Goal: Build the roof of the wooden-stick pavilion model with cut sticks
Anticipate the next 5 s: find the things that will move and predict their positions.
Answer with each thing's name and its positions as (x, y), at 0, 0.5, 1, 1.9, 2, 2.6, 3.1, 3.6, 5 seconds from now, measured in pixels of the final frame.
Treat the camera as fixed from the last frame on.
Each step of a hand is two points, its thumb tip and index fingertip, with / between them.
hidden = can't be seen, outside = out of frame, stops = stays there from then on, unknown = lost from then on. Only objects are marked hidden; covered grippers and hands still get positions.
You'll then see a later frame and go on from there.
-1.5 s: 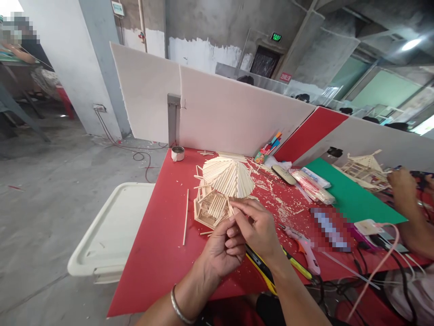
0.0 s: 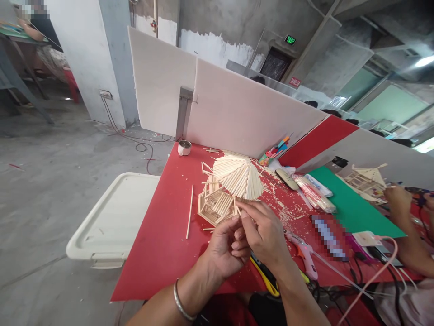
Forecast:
left hand: (239, 217)/(236, 232) (239, 216)/(236, 232) (240, 218)/(239, 230) (238, 217)/(240, 233) (237, 219)/(240, 233) (239, 218)/(241, 231) (245, 219)/(248, 229) (245, 220)/(250, 227) (245, 220)/(251, 227)

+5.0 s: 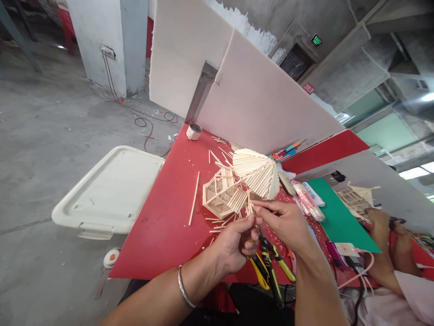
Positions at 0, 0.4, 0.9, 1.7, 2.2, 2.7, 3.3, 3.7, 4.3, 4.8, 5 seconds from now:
right hand: (255, 207)/(249, 201) (255, 207)/(249, 201) (256, 207)/(250, 201) (258, 212)/(249, 199) (262, 219)/(251, 197) (263, 213)/(250, 196) stops

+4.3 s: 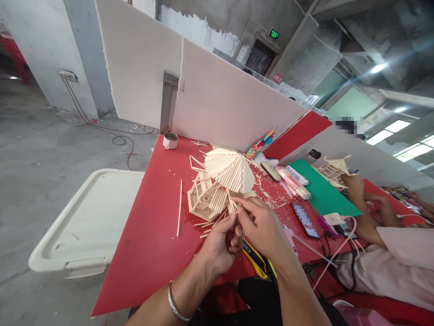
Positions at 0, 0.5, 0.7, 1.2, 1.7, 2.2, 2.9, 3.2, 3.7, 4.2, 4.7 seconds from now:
left hand: (237, 213)/(237, 226) (237, 213)/(237, 223) (237, 213)/(238, 224) (238, 213)/(237, 224) (238, 214)/(237, 224) (237, 213)/(237, 224) (240, 211)/(238, 220) (239, 212)/(237, 222) (251, 222)/(249, 223) (247, 220)/(245, 222) (246, 219)/(244, 221)
right hand: (241, 208)/(230, 199) (241, 208)/(231, 198) (241, 208)/(231, 199) (241, 208)/(231, 199) (241, 208)/(230, 199) (241, 208)/(231, 198) (243, 207)/(232, 194) (243, 206)/(233, 193) (270, 214)/(261, 211) (259, 199)/(256, 201) (241, 194)/(243, 192)

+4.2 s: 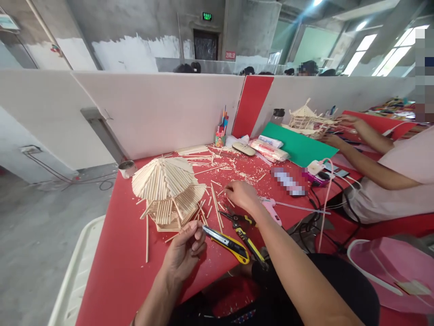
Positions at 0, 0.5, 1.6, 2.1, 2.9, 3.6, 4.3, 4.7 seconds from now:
thin wooden stick: hidden hidden (215, 183) (216, 187) (181, 216) (182, 218) (183, 220) (191, 233)
left hand: (197, 225)/(200, 226) (195, 225)/(200, 226) (193, 225)/(196, 227) (193, 225)/(197, 227) (183, 220)/(188, 231) (184, 221)/(189, 231) (184, 222)/(188, 233) (182, 227)/(185, 236)
right hand: (225, 190)/(225, 193) (213, 191)/(217, 188) (213, 185)/(216, 181) (216, 184)/(219, 186) (182, 221)/(177, 210) (183, 224)/(176, 212) (183, 220)/(183, 212) (185, 214)/(186, 214)

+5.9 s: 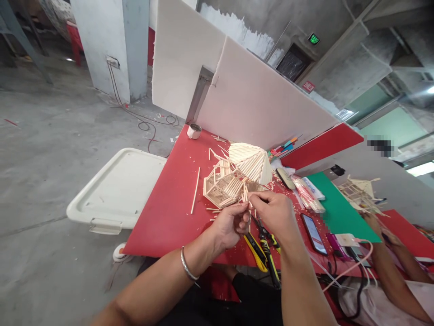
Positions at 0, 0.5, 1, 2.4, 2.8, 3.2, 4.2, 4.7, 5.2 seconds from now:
yellow and black utility knife: (256, 252) (256, 252) (256, 252) (269, 238) (265, 238) (270, 241) (266, 246) (265, 245) (335, 241)
thin wooden stick: (249, 212) (249, 212) (255, 211) (257, 224) (259, 224) (261, 228) (257, 230) (259, 230) (247, 236)
left hand: (250, 204)/(249, 210) (250, 204)/(249, 210) (260, 214)/(251, 219) (266, 228)/(254, 226) (268, 230)/(257, 227) (268, 234)/(260, 238) (268, 238)/(255, 235) (270, 238)/(258, 235) (257, 243)/(247, 247)
right hand: (251, 195)/(247, 198) (251, 195)/(246, 198) (256, 201)/(249, 203) (271, 243)/(271, 232) (276, 252)/(271, 231) (280, 255)/(281, 235) (278, 263)/(280, 241) (276, 261)/(278, 240) (289, 250)/(286, 232)

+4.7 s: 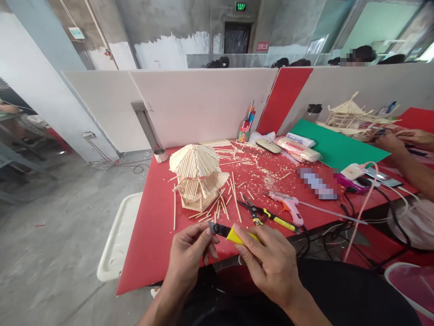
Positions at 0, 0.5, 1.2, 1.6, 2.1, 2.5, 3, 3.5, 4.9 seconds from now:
yellow and black utility knife: (232, 234) (301, 194) (227, 214) (218, 218) (212, 213) (211, 213) (204, 220) (200, 218) (206, 217)
thin wooden stick: (211, 225) (201, 237) (211, 217) (210, 199) (205, 193) (204, 192) (209, 194) (205, 195) (206, 198)
left hand: (217, 229)/(217, 229) (207, 240)/(209, 246) (211, 210)/(211, 209) (207, 202)/(211, 205) (206, 194)/(202, 211) (193, 205)/(198, 222) (186, 197)/(194, 191) (192, 196)/(202, 187) (192, 194)/(203, 186)
right hand: (243, 245)/(234, 225) (263, 226)/(256, 209) (227, 233)/(227, 219) (216, 210)/(213, 206) (210, 199)/(208, 197) (211, 199)/(209, 198) (212, 197)/(214, 199) (210, 199)/(209, 198) (213, 205)/(210, 200)

